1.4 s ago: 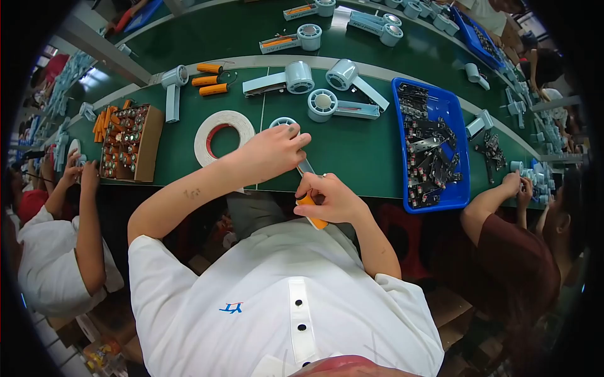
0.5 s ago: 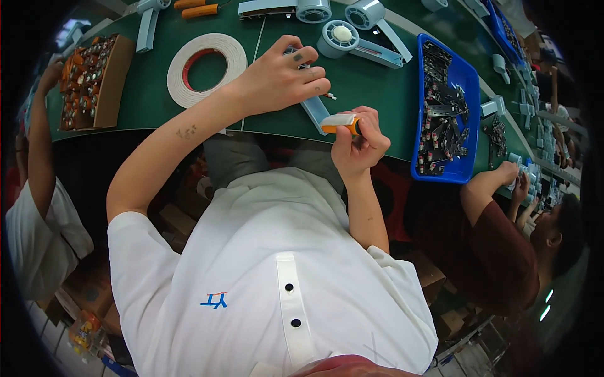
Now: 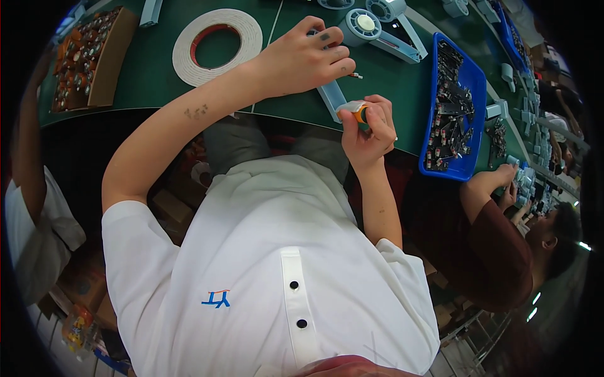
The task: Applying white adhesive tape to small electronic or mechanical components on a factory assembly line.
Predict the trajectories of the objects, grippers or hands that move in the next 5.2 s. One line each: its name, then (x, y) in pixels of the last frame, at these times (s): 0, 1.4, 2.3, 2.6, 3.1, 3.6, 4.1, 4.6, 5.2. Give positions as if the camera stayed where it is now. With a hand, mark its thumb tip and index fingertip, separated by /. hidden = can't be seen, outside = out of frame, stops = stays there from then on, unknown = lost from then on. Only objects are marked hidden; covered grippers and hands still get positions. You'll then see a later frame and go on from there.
light blue fan housing: (328, 89) (325, 84) (331, 86) (325, 83) (329, 82) (335, 83) (330, 86) (342, 82) outside
orange cylindrical battery: (357, 112) (336, 97) (341, 90) (343, 95) (344, 93) (348, 92) (345, 100) (360, 97) outside
light blue fan housing: outside outside outside outside outside outside outside outside (480, 31)
light blue fan housing: (499, 36) (499, 36) (499, 36) (499, 36) (499, 36) (499, 36) (499, 36) (499, 36) (472, 25)
left hand: (337, 65)/(336, 62) (343, 45)/(336, 42) (336, 58)/(335, 49) (323, 80)/(322, 67) (320, 87)/(318, 74) (317, 88)/(315, 75) (318, 87)/(313, 74) (311, 79)/(319, 69) outside
right hand: (335, 107)/(366, 114) (336, 84)/(330, 75) (350, 98)/(351, 90) (347, 106)/(347, 101) (340, 111)/(343, 110) (340, 115)/(344, 112) (336, 109)/(341, 107) (458, 34)/(454, 32) (482, 48)/(474, 21)

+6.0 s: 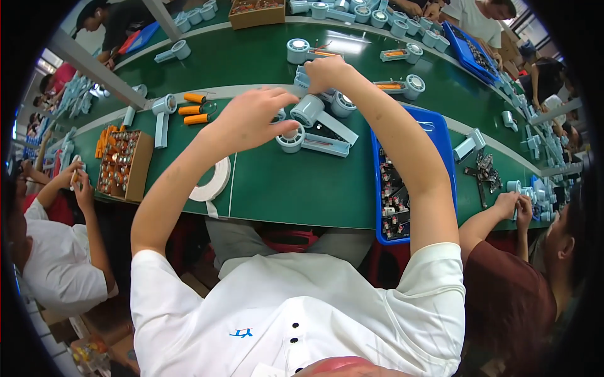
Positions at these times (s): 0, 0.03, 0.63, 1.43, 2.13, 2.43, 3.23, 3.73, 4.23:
white adhesive tape roll: (206, 175) (206, 175) (206, 175) (206, 175) (206, 175) (202, 166) (176, 176) (187, 179) (186, 184)
light blue fan housing: (307, 140) (307, 140) (307, 140) (341, 188) (332, 178) stops
orange cylindrical battery: (196, 119) (196, 119) (196, 119) (196, 119) (196, 119) (196, 119) (230, 204) (244, 251) (274, 233)
light blue fan housing: (332, 99) (333, 100) (321, 106) stops
light blue fan housing: (310, 75) (310, 76) (340, 91) stops
left hand: (292, 126)/(291, 109) (285, 129)/(285, 112) (258, 229)/(259, 226) (219, 227)/(219, 224) (207, 195)/(206, 176) (207, 194)/(206, 176) (206, 199)/(191, 185) (212, 204)/(199, 182) (210, 210)/(199, 180)
right hand: (313, 96)/(321, 82) (311, 96)/(321, 85) (332, 111)/(338, 107) (344, 205)/(356, 190) (307, 208)/(303, 202) (215, 152)/(215, 147) (231, 184)/(231, 186) (246, 237)/(243, 242) (279, 220)/(271, 217)

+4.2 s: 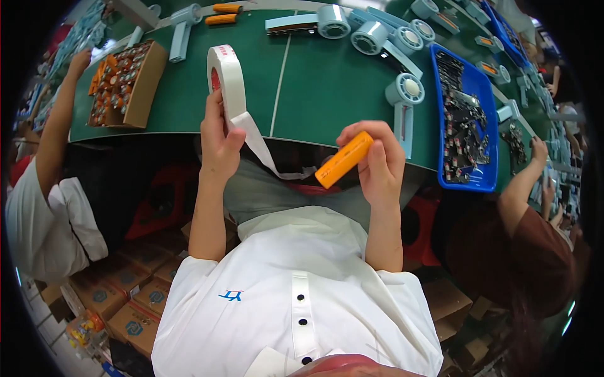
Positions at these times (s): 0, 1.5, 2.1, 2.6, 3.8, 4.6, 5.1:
white adhesive tape roll: (226, 87) (289, 116) (267, 119) (294, 102) (301, 109) (288, 78) (249, 90)
orange cylindrical battery: (343, 159) (314, 150) hidden hidden (355, 110) (276, 31) hidden
left hand: (251, 128)/(236, 92) (295, 155)/(292, 114) (296, 148)/(295, 106) (313, 150)/(301, 114) (341, 152)/(321, 123) (314, 90)/(309, 87) (261, 81)/(270, 84)
right hand: (357, 141)/(345, 137) (309, 98)/(322, 107) (297, 112)/(314, 121) (319, 108)/(340, 114) (344, 95)/(383, 96) (260, 17)/(287, 36) (196, 3)/(209, 2)

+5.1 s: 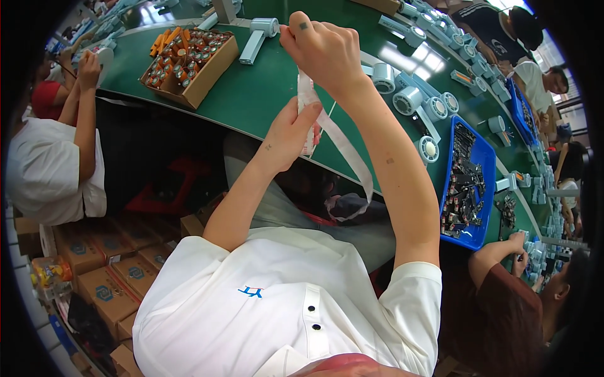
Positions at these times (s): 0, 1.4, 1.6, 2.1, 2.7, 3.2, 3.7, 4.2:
light blue fan housing: (428, 153) (428, 153) (421, 175) (420, 170) (407, 179) (405, 178) (404, 179) (405, 173)
orange cylindrical battery: hidden (431, 223) (422, 220) (411, 204) (411, 211) (421, 204) (419, 202) (413, 191)
left hand: (320, 110)/(323, 114) (399, 169)/(412, 171) (401, 166)/(410, 168) (408, 159)/(406, 157) (397, 168)/(400, 161) (405, 171)/(405, 162) (408, 170)/(408, 162) (423, 158)/(418, 152)
right hand: (294, 22)/(307, 29) (454, 216)/(449, 217) (442, 207)/(439, 209) (418, 183)/(422, 182) (421, 185)/(422, 185) (422, 205)/(435, 212) (416, 197)/(431, 207) (414, 184)/(420, 181)

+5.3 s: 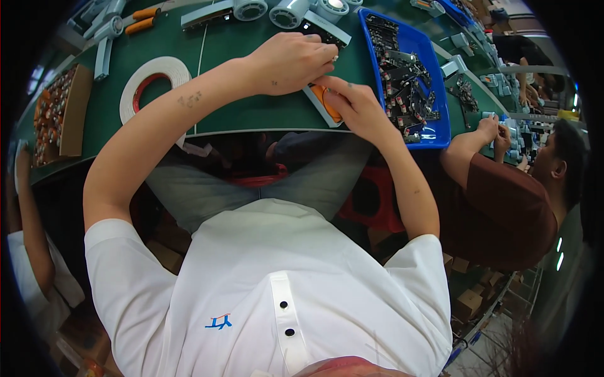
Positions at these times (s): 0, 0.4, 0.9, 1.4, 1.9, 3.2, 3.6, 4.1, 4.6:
light blue fan housing: (314, 92) (320, 93) (323, 82) (322, 82) (323, 83) (331, 82) (320, 74) (319, 73) (322, 9)
orange cylindrical battery: (327, 103) (335, 98) (345, 87) (345, 87) (346, 81) (345, 94) (345, 89) (346, 84) (347, 42)
left hand: (328, 61)/(318, 57) (314, 83)/(312, 77) (303, 92)/(301, 87) (301, 91)/(301, 85) (301, 94)/(304, 88) (304, 77)/(317, 72) (292, 89)/(308, 86) (297, 97)/(309, 92) (284, 65)/(293, 61)
right hand: (322, 97)/(315, 86) (331, 108)/(331, 97) (322, 110)/(324, 110) (320, 114)/(322, 113) (323, 118)/(326, 115) (324, 109)/(332, 95) (316, 115)/(316, 96) (317, 117)/(313, 98) (333, 72)/(338, 47)

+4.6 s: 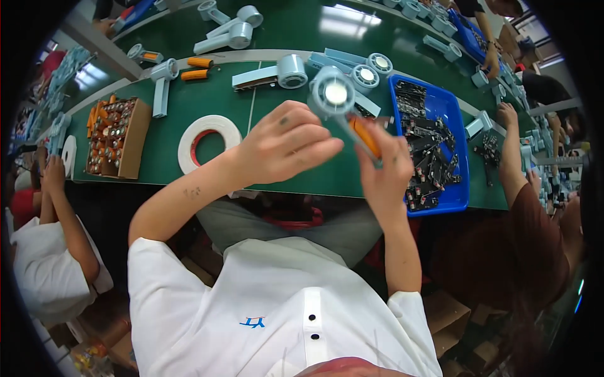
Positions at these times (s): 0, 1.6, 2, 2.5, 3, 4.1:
white adhesive tape roll: (210, 147) (210, 147) (210, 147) (210, 147) (202, 165) (196, 163)
light blue fan housing: (345, 111) (329, 26) stops
orange cylindrical battery: (365, 138) hidden (352, 37) stops
light blue fan housing: (367, 61) (376, 48) (295, 158) (299, 149) stops
orange cylindrical battery: (194, 74) (194, 74) (194, 74) (198, 73) (232, 144) (242, 273)
left hand: (319, 144)/(325, 144) (193, 155)/(188, 143) (196, 157)/(190, 144) (206, 163)/(198, 151) (220, 195)/(205, 181) (227, 217)/(226, 174)
right hand: (360, 146)/(364, 127) (383, 42)/(380, 36) (316, 141)/(301, 129) (214, 67)/(210, 63) (249, 106)/(246, 121) (248, 259)/(247, 258)

